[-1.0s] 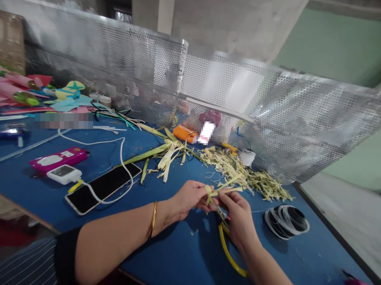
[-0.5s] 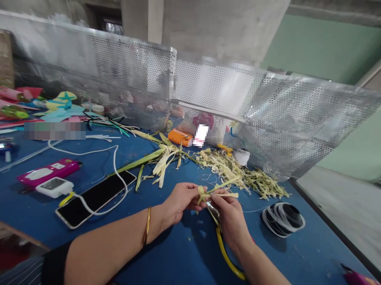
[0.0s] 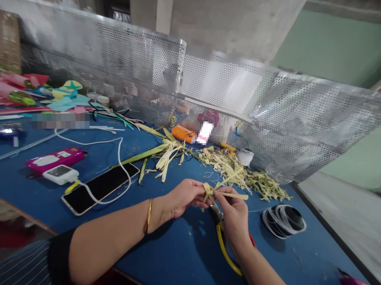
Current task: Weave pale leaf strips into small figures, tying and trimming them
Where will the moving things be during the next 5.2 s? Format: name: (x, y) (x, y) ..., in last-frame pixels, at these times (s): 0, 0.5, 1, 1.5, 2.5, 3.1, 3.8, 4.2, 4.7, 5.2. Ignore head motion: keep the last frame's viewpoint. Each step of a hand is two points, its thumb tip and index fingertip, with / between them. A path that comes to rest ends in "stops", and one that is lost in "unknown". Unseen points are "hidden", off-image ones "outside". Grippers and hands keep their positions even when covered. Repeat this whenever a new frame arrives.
pale woven leaf strip figure: (209, 192) (203, 183) (210, 191) (215, 196) (207, 190) (208, 190) (211, 194) (214, 204) (218, 222) (217, 216)
left hand: (212, 190)/(216, 195) (208, 184)/(209, 186) (211, 193)/(212, 192) (218, 203)/(219, 204) (208, 194)/(205, 190) (208, 192)/(205, 187) (212, 199)/(212, 195) (213, 210)/(211, 214) (218, 232)/(216, 235) (223, 227)/(214, 229)
right hand: (215, 190)/(217, 195) (212, 189)/(209, 196) (217, 196)/(211, 194) (220, 191)/(222, 204) (224, 188)/(223, 193) (213, 197)/(216, 203) (216, 194)/(216, 190) (215, 196)/(217, 202) (223, 187)/(224, 200) (226, 185)/(225, 192)

